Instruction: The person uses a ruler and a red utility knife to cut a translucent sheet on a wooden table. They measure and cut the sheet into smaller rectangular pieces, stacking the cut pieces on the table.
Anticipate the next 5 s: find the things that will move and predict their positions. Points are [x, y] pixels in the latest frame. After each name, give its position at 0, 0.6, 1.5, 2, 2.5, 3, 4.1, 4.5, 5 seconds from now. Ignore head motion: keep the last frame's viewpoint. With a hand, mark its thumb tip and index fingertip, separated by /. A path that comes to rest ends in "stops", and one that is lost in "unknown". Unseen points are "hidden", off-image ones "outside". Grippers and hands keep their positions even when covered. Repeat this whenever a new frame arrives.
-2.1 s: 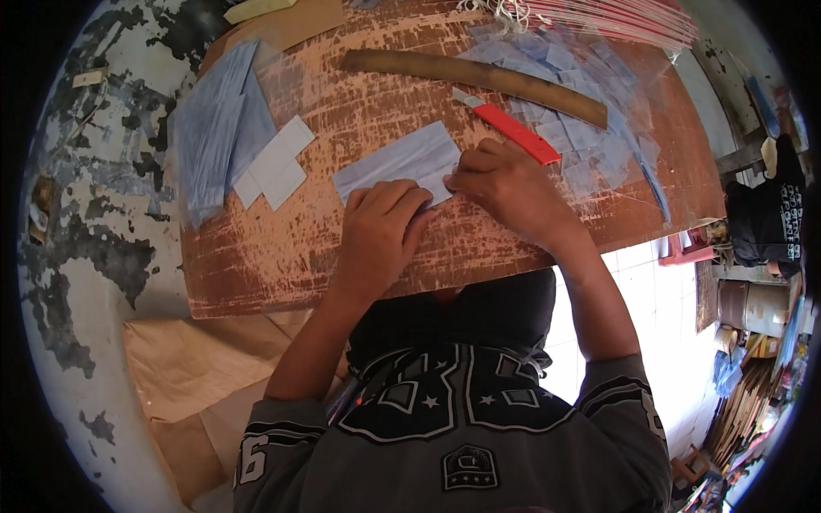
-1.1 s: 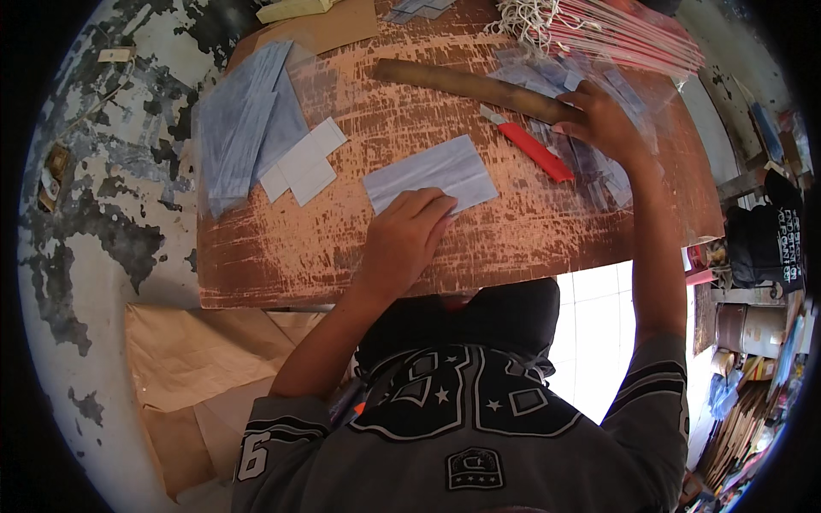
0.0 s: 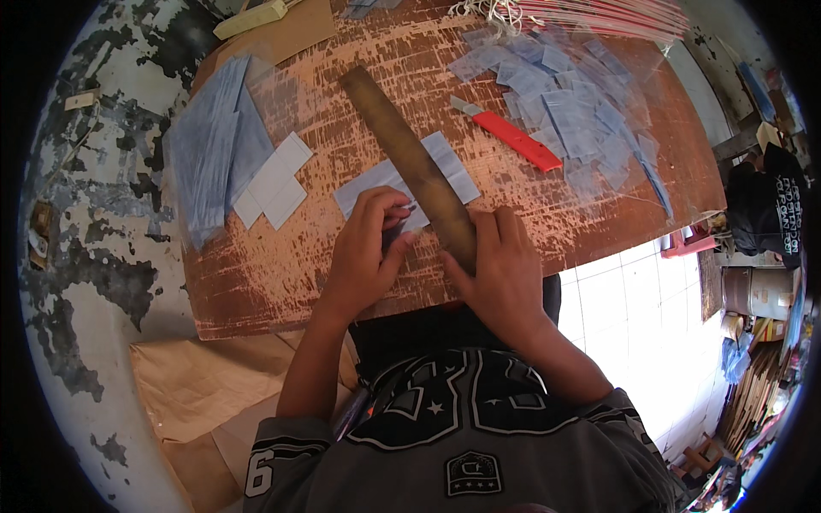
long brown ruler: [416, 169] [414, 166] [405, 169] stops
left hand: [414, 232]/[405, 199] [414, 230]/[415, 206] [412, 165]/[369, 123] [412, 171]/[379, 132] [414, 169]/[384, 128] unknown
right hand: [450, 256]/[475, 217] [446, 258]/[472, 211] [434, 266]/[457, 218] stops

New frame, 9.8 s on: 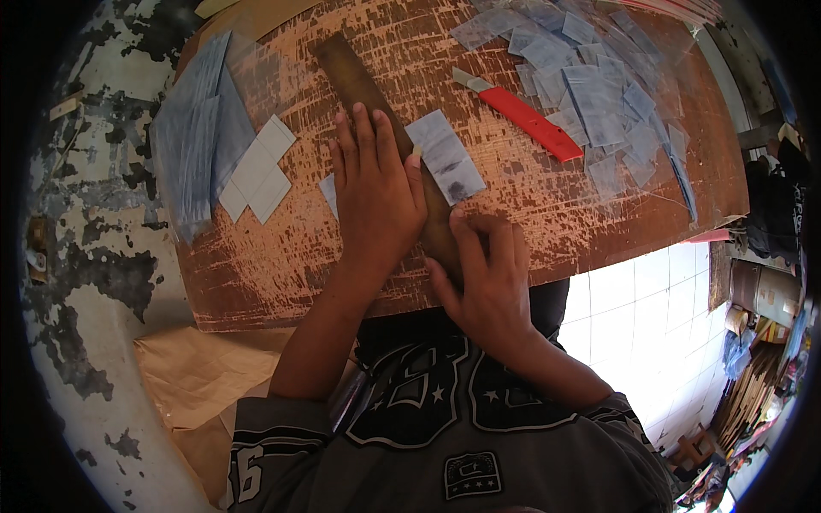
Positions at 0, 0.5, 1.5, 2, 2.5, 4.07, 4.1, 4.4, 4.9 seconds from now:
long brown ruler: [399, 146] [400, 148] [404, 161] [407, 163] [409, 165] [402, 174] [402, 174] [403, 174] [406, 169]
left hand: [412, 156]/[377, 114] [413, 153]/[388, 130] unknown
right hand: [436, 264]/[459, 212] [436, 264]/[458, 212] [436, 263]/[459, 211] [440, 259]/[460, 210] [439, 260]/[461, 209] [470, 210]/[472, 161] [470, 211]/[472, 161] [469, 207]/[472, 159] [447, 270]/[472, 212]

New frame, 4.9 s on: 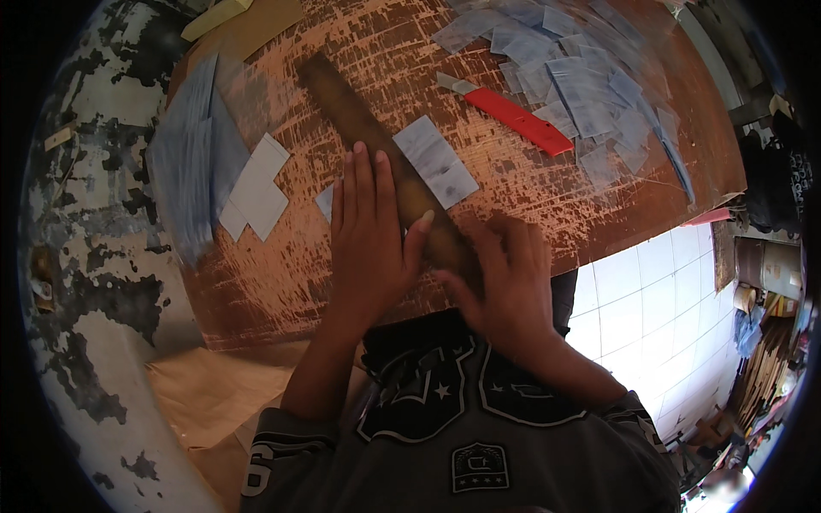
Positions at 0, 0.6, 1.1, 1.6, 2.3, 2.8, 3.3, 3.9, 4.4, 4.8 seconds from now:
red utility knife: [509, 114] [509, 114] [509, 114] [509, 114] [509, 114] [509, 114] [509, 114] [501, 111] [484, 222] [462, 225]
right hand: [447, 273]/[467, 215] [440, 276]/[461, 225] [440, 276]/[460, 223] [440, 276]/[460, 223] [438, 277]/[460, 223] [439, 276]/[456, 220] [447, 274]/[461, 222] [500, 123]/[501, 87] [486, 238]/[473, 185] [470, 237]/[456, 190]

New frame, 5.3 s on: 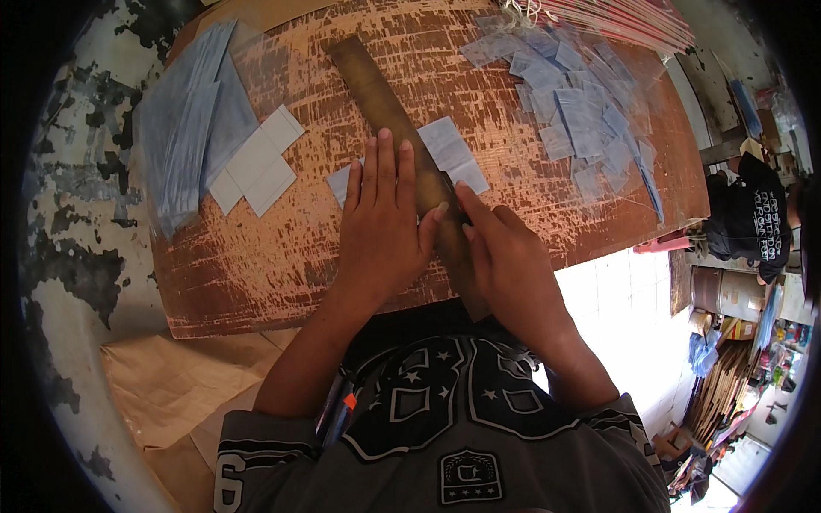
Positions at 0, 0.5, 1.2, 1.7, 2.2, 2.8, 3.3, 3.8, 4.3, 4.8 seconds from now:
red utility knife: [467, 221] [484, 258] [468, 221] [478, 244] [476, 219] [468, 220] [482, 253] [477, 222] [470, 221] [483, 254]
right hand: [473, 236]/[465, 189] [491, 273]/[484, 227] [476, 232]/[467, 187] [484, 258]/[475, 211] [487, 235]/[477, 187] [476, 231]/[466, 187] [491, 276]/[485, 224] [485, 235]/[476, 190] [475, 231]/[465, 187] [493, 269]/[485, 222]

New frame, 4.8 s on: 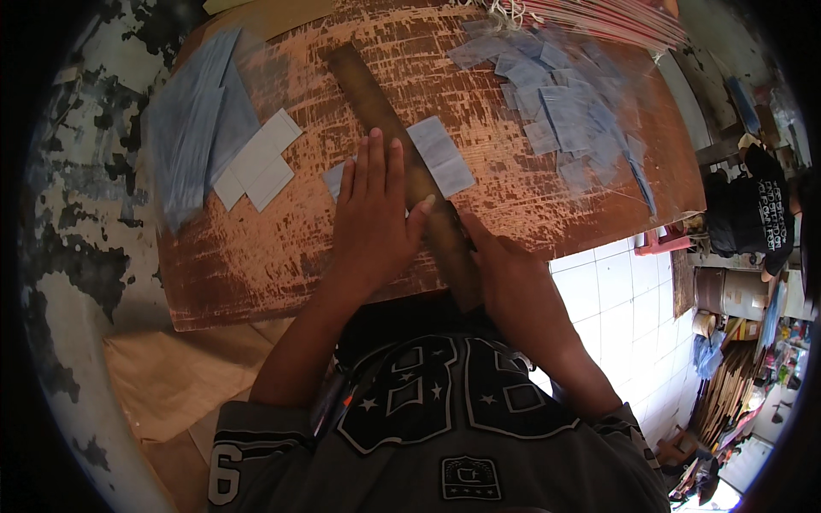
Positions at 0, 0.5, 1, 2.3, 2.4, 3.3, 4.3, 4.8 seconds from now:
long brown ruler: [410, 172] [407, 174] [405, 174] [491, 84] [493, 77] stops
red utility knife: [472, 246] [549, 157] [545, 147] [549, 157] stops
right hand: [482, 261]/[473, 215] [541, 163]/[554, 138] [532, 166]/[550, 140] [577, 156]/[574, 93] [582, 140]/[578, 84] [465, 193]/[461, 177] [462, 188]/[457, 174] [455, 187]/[461, 179]

